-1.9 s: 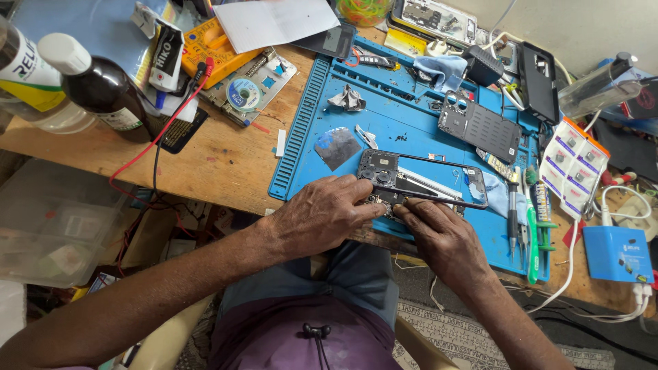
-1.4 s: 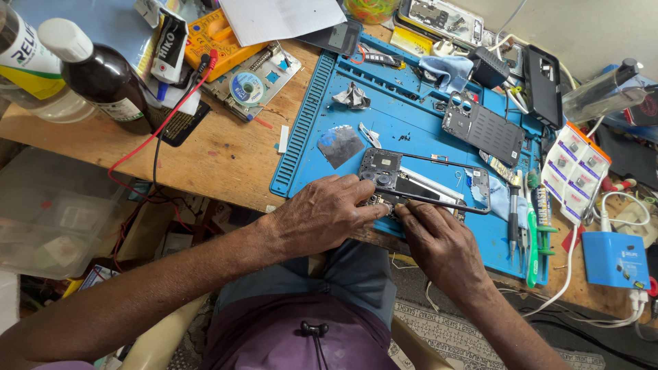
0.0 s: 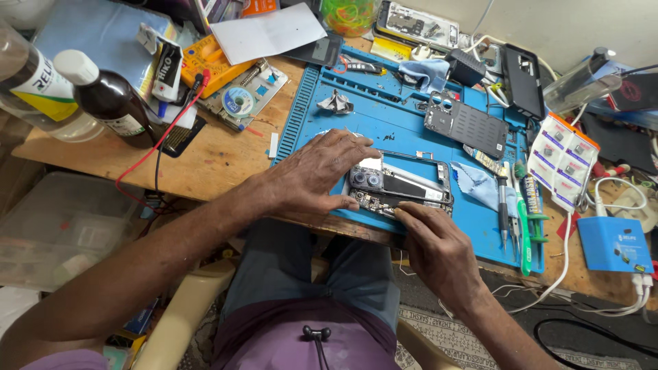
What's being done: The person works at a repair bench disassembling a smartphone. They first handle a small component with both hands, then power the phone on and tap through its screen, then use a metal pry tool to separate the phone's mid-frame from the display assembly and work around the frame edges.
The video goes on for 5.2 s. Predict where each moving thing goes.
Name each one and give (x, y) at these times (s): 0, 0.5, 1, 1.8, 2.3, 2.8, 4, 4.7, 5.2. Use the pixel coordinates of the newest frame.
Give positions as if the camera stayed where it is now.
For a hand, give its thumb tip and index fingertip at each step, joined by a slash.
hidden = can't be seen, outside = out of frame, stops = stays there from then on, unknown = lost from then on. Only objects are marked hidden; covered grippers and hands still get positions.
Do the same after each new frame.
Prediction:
dark phone mid-frame: (401, 183) (398, 179) (397, 178) (400, 165) (399, 165) (405, 195) (384, 198) (382, 156) (383, 135)
left hand: (355, 208)/(378, 151) (359, 231)/(379, 207) (358, 202)/(374, 157) (360, 189)/(368, 140) (353, 189)/(361, 139) (351, 220)/(372, 168) (342, 221)/(358, 177) (330, 189)/(333, 147) (336, 175)/(328, 134)
right hand: (407, 233)/(396, 212) (411, 225)/(399, 201) (413, 222)/(408, 200) (383, 237)/(382, 209) (402, 228)/(396, 201) (437, 236)/(436, 228) (397, 222)/(387, 215) (421, 227)/(418, 215) (385, 213)/(374, 196)

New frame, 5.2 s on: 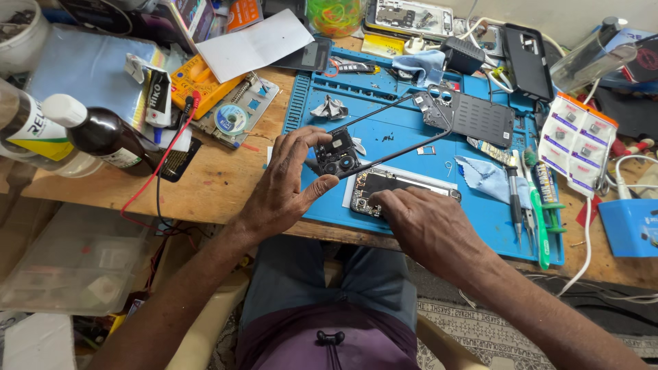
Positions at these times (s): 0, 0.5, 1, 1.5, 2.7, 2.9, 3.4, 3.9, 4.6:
dark phone mid-frame: (382, 135) (376, 140) (367, 126) (368, 149) (368, 146) (368, 146) (368, 146) (371, 148) (395, 156)
small flex cable component: hidden hidden hidden (390, 210) (385, 212) (385, 211) (388, 202) (401, 193) (420, 163)
left hand: (337, 181)/(327, 140) (339, 180)/(327, 142) (322, 155)/(321, 142) (326, 171)/(325, 148) (375, 212)/(375, 200) (376, 211)/(374, 202) (379, 207)/(376, 197) (336, 186)/(336, 153) (346, 192)/(358, 153)
right hand: (393, 213)/(380, 197) (389, 218)/(377, 197) (402, 189)/(398, 166) (410, 229)/(401, 207) (397, 219)/(401, 217) (396, 216)/(401, 215) (397, 200)/(398, 204) (408, 188)/(405, 199) (430, 172)/(429, 170)

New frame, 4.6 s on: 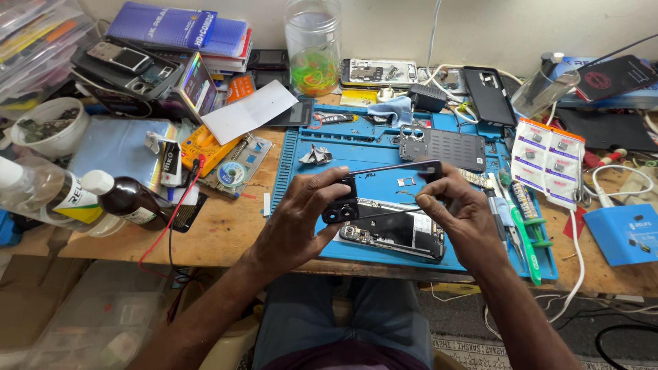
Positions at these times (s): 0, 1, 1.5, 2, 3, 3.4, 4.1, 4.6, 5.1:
dark phone mid-frame: (382, 190) (354, 220) (379, 250) (381, 251) (376, 257) (373, 254) (365, 149) (360, 159) (364, 170)
small flex cable component: (408, 194) (396, 313) (381, 227) (379, 230) (368, 235) (367, 231) (365, 142) (363, 157) (366, 166)
left hand: (341, 228)/(345, 191) (321, 199)/(323, 174) (355, 236)/(348, 194) (359, 235)/(350, 195) (356, 239)/(349, 201) (349, 222)/(358, 210) (352, 110)/(363, 115) (341, 120)/(354, 127) (349, 128)/(361, 132)
right hand: (419, 201)/(418, 199) (399, 279)/(410, 273) (388, 231)/(393, 223) (389, 250)/(386, 236) (379, 237)/(376, 233) (377, 239)/(374, 234) (369, 144)/(365, 144) (372, 156)/(364, 153) (373, 166)/(366, 162)

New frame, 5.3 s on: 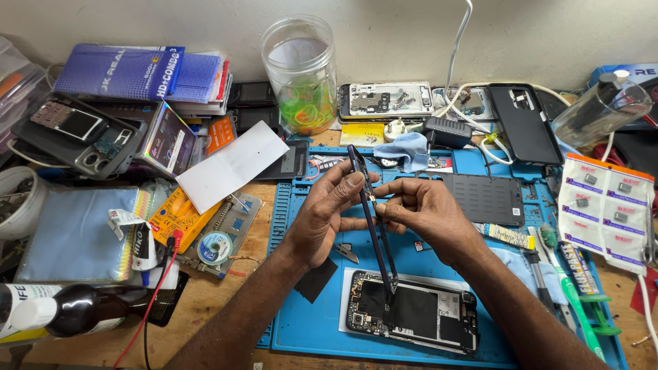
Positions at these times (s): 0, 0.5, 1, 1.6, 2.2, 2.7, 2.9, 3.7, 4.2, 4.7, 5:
dark phone mid-frame: (373, 219) (372, 219) (373, 220) (355, 216) (366, 223) (367, 222) (385, 233) (389, 235) (388, 241) (383, 243) (383, 244)
small flex cable component: (373, 205) (375, 206) (374, 210) (360, 201) (372, 207) (372, 208) (376, 212) (392, 228) (392, 241) (386, 247) (385, 248)
metal tweezers: (556, 285) (556, 285) (556, 285) (556, 285) (556, 285) (558, 305) (550, 298) (592, 276) (478, 241) (467, 246) (466, 247)
green and white toothbrush: (573, 293) (573, 293) (573, 293) (573, 293) (571, 309) (576, 305) stops
left hand: (354, 178)/(368, 170) (353, 178)/(365, 168) (355, 180)/(362, 167) (336, 176)/(349, 171) (352, 187)/(364, 174) (347, 191)/(358, 173) (364, 195)/(371, 173) (374, 195)/(385, 185) (375, 201)/(384, 191) stops
right hand: (381, 210)/(377, 197) (382, 213)/(375, 196) (382, 217)/(375, 191) (578, 155)/(579, 132) (569, 302)/(575, 286) (565, 330)/(569, 306) (561, 321)/(568, 286) (521, 278)/(531, 260) (417, 249)/(412, 242) (410, 252)/(405, 244) (408, 254)/(405, 245)

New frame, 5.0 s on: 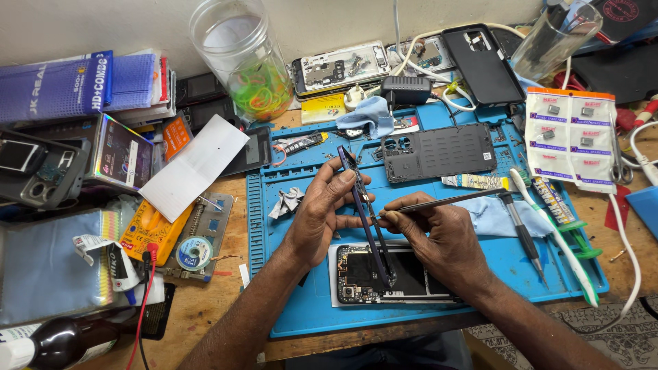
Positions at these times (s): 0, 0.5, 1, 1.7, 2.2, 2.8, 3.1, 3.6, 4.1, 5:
small flex cable component: (369, 218) (369, 219) (370, 219) (372, 214) (382, 201) (378, 208) (376, 213) (372, 213) stops
metal tweezers: (445, 201) (445, 204) (445, 209) (408, 169) (402, 166) (410, 164) (400, 182) (385, 181) (392, 180) (380, 180)
right hand: (393, 219)/(389, 211) (393, 221)/(389, 214) (391, 223)/(387, 215) (405, 197)/(394, 195) (390, 204)/(392, 187) (392, 208)/(397, 182) (384, 216)/(389, 188) (381, 218)/(382, 189) stops

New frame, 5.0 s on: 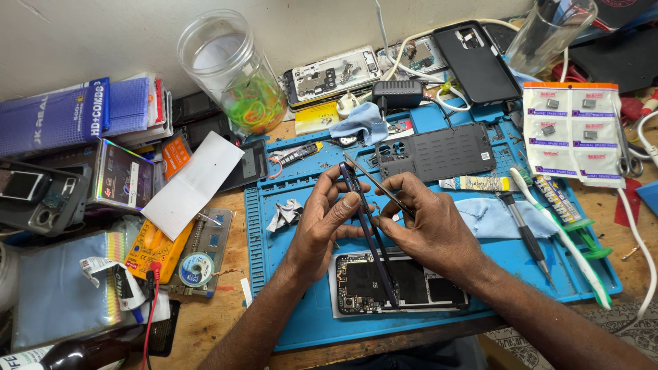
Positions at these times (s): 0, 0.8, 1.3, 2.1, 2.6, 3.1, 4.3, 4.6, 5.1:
small flex cable component: (371, 216) (370, 212) (369, 214) (362, 207) (367, 199) (369, 196) (366, 205) stops
metal tweezers: (378, 185) (383, 184) (385, 189) (413, 154) (382, 181) (384, 176) (470, 171) (446, 195) (434, 222)
left hand: (353, 198)/(352, 169) (352, 196)/(352, 168) (350, 195)/(354, 168) (334, 191)/(350, 167) (331, 202)/(341, 153) (332, 190)/(360, 176) (365, 205)/(368, 186) stops
right hand: (379, 223)/(383, 193) (382, 220)/(382, 192) (375, 220)/(375, 191) (397, 188)/(393, 189) (377, 209)/(378, 211) (379, 205)/(376, 207) (416, 187)/(414, 179) (392, 205)/(396, 192) (388, 216)/(386, 202)

